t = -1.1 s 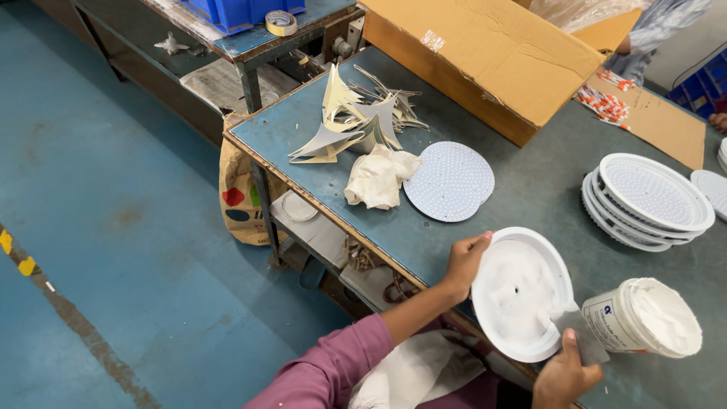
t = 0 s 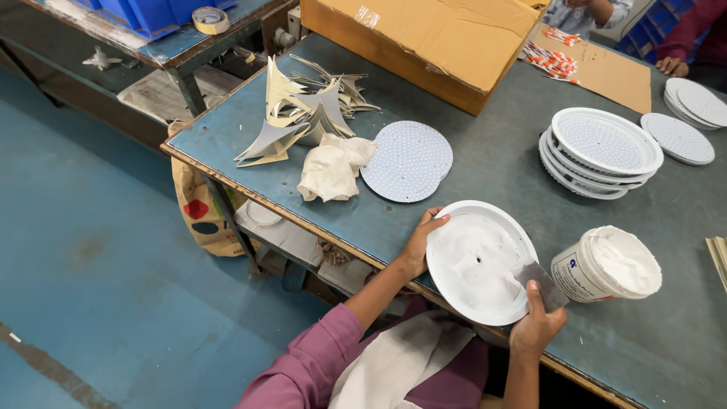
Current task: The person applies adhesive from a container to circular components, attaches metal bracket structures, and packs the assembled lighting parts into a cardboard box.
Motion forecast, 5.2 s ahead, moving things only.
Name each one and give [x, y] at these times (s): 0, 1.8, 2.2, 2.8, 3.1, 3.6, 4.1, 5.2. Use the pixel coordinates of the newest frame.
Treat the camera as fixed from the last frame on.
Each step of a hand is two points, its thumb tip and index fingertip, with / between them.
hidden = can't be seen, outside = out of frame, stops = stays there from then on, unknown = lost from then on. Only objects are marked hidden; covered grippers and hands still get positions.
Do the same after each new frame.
white round lamp housing: [482, 262] [478, 249] [478, 246] [491, 250] [494, 255] [494, 253] [494, 254] [484, 249]
flat metal scraper: [541, 286] hidden hidden [549, 271] [535, 279] [644, 254] [623, 247] [641, 225]
left hand: [447, 217]/[448, 213] [449, 207]/[450, 199] [451, 207]/[454, 204] [459, 209]/[470, 207] [453, 218]/[464, 215] [453, 217]/[461, 210] [453, 217]/[461, 211] [448, 210]/[457, 205]

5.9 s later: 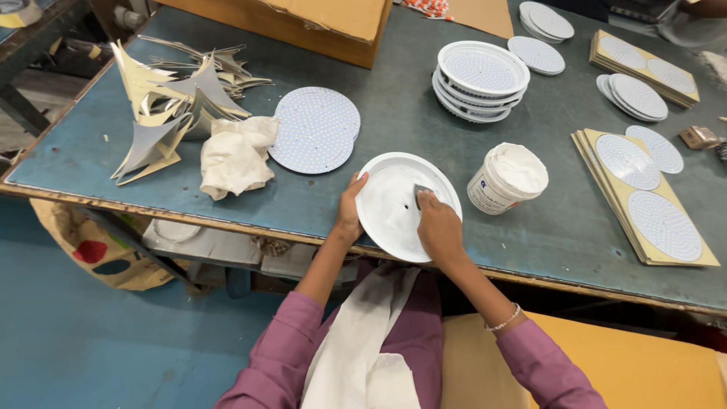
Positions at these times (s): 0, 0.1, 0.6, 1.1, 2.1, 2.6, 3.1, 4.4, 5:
white round lamp housing: [406, 207] [405, 206] [408, 206] [421, 204] stops
flat metal scraper: [423, 195] [422, 203] [454, 208] [470, 212] [477, 214] [467, 219] [456, 224] stops
round LED board with metal back: [312, 135] [312, 135] [312, 135] [317, 130] [345, 142] [374, 144] [375, 154] [153, 268] [135, 265]
bunch of pointed metal offcuts: [204, 86] [204, 86] [204, 86] [204, 86] [204, 86] hidden hidden [224, 80] [239, 86]
left hand: [365, 174]/[376, 168] [363, 172]/[375, 166] [366, 175]/[361, 165] [345, 165]/[324, 138] [269, 120]/[306, 135] [319, 129]/[350, 138] [314, 137]/[343, 138] [95, 288]/[125, 277] [77, 289]/[107, 278]
right hand: [426, 209]/[421, 193] [427, 220]/[422, 201] [455, 213]/[457, 204] [474, 215]/[475, 206] [480, 219]/[481, 210] unknown

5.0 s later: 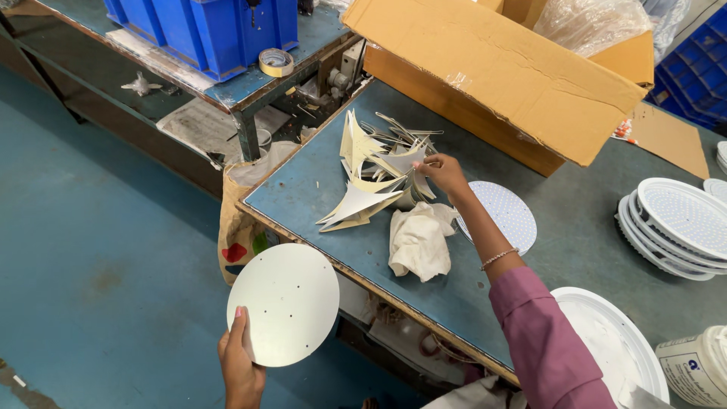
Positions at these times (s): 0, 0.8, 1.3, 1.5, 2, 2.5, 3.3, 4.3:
round LED board with metal back: [283, 304] [304, 305] [330, 294] [355, 289] [437, 323] [460, 340] [467, 343] [469, 352]
bunch of pointed metal offcuts: [407, 162] [447, 139] [507, 201] [524, 257] [575, 378] [570, 397] [566, 407] [568, 389]
left hand: [239, 312]/[256, 306] [260, 312]/[275, 306] [285, 301]/[299, 293] [310, 294]/[324, 286] [387, 312]/[402, 322] [414, 330]/[412, 363] [422, 333]/[411, 368] [418, 330]/[400, 366]
right hand: [418, 166]/[422, 165] [457, 149]/[460, 143] [518, 195]/[482, 202] [546, 251]/[497, 246] [555, 376]/[533, 363] [529, 396]/[515, 390] [527, 407]/[521, 404] [553, 395]/[531, 394]

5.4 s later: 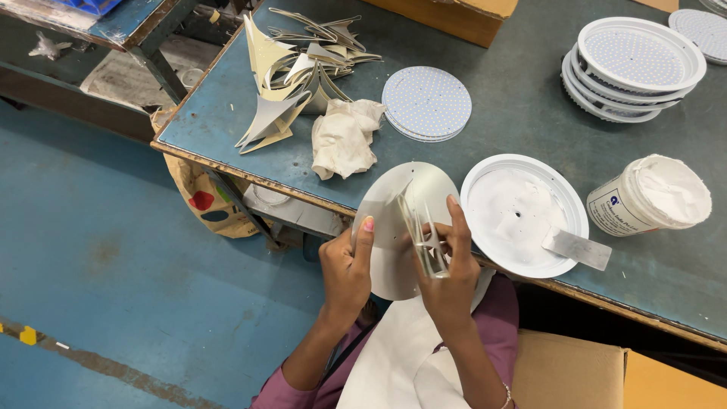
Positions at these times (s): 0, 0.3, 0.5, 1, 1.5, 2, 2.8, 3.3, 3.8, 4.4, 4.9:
round LED board with metal back: [403, 231] [400, 230] [390, 226] [394, 226] [397, 227] [404, 227] [408, 228] [409, 230] [419, 242] [422, 244] [432, 252]
bunch of pointed metal offcuts: [423, 233] [431, 218] [517, 210] [491, 257] [469, 256] [476, 260] [481, 257] [475, 256] [495, 249] [501, 258] [527, 244]
left hand: [369, 223]/[366, 256] [363, 222]/[368, 249] [343, 220]/[344, 256] [348, 222]/[347, 259] [358, 224]/[362, 248] [363, 224]/[365, 249] [366, 223]/[369, 247] [369, 226]/[373, 251] [377, 231]/[377, 259] [382, 233]/[376, 260] [401, 250]/[398, 262]
right hand: [412, 239]/[454, 200] [431, 225]/[476, 190] [471, 216]/[471, 213] [454, 272]/[448, 273] [445, 272]/[443, 283] [448, 274]/[447, 283] [457, 277]/[457, 283] [457, 280]/[462, 284] [468, 266]/[469, 264] [470, 269]/[473, 257] [455, 246]/[487, 215]

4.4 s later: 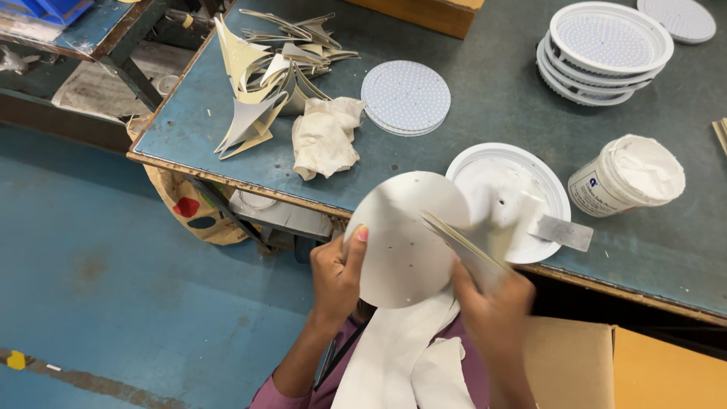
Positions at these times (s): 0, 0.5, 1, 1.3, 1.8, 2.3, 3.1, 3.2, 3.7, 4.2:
bunch of pointed metal offcuts: [483, 248] [508, 233] [528, 237] [508, 240] [503, 241] [484, 239] [496, 249] [491, 253] [481, 248] [481, 252]
left hand: [365, 231]/[362, 259] [384, 246]/[383, 258] [369, 248]/[367, 273] [363, 239]/[359, 266] [356, 231]/[353, 264] [359, 232]/[352, 269] [354, 232]/[352, 267] [352, 230]/[350, 266] [353, 229]/[355, 263] [352, 229]/[355, 261]
right hand: [453, 261]/[456, 249] [437, 239]/[467, 207] [470, 229]/[487, 217] [457, 258]/[468, 240] [474, 256]/[461, 267] [450, 248]/[445, 253] [460, 260]/[453, 266] [458, 266]/[453, 275] [447, 261]/[443, 270] [448, 266]/[444, 273]

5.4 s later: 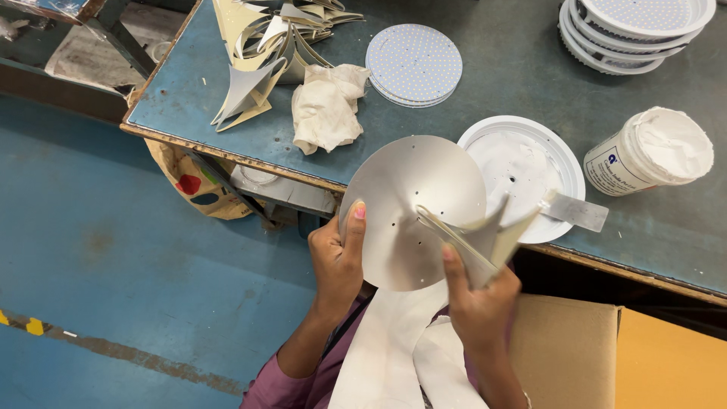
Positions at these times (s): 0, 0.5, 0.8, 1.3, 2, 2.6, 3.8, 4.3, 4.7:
flat metal scraper: [576, 211] [576, 211] [576, 211] [576, 211] [576, 211] [576, 211] [610, 213] [577, 186] [715, 119]
round LED board with metal back: [412, 212] [412, 213] [412, 212] [368, 179] [264, 219] [349, 214] [443, 212] [415, 142] [442, 145]
bunch of pointed metal offcuts: [482, 241] [476, 242] [476, 238] [568, 231] [330, 55] [325, 66] stops
left hand: [361, 209]/[359, 247] [363, 210]/[363, 242] [365, 208]/[369, 241] [290, 193]/[325, 184] [177, 235]/[220, 219] [269, 208]/[305, 193] [373, 201]/[421, 186] [356, 151]/[391, 116] [384, 145]/[421, 117]
right hand: [450, 249]/[454, 242] [446, 256]/[454, 251] [453, 259]/[460, 250] [542, 233]/[532, 221] [337, 99]/[359, 56] [394, 171]/[384, 160] [559, 194]/[565, 179] [587, 183]/[593, 187] [718, 111]/[715, 96]

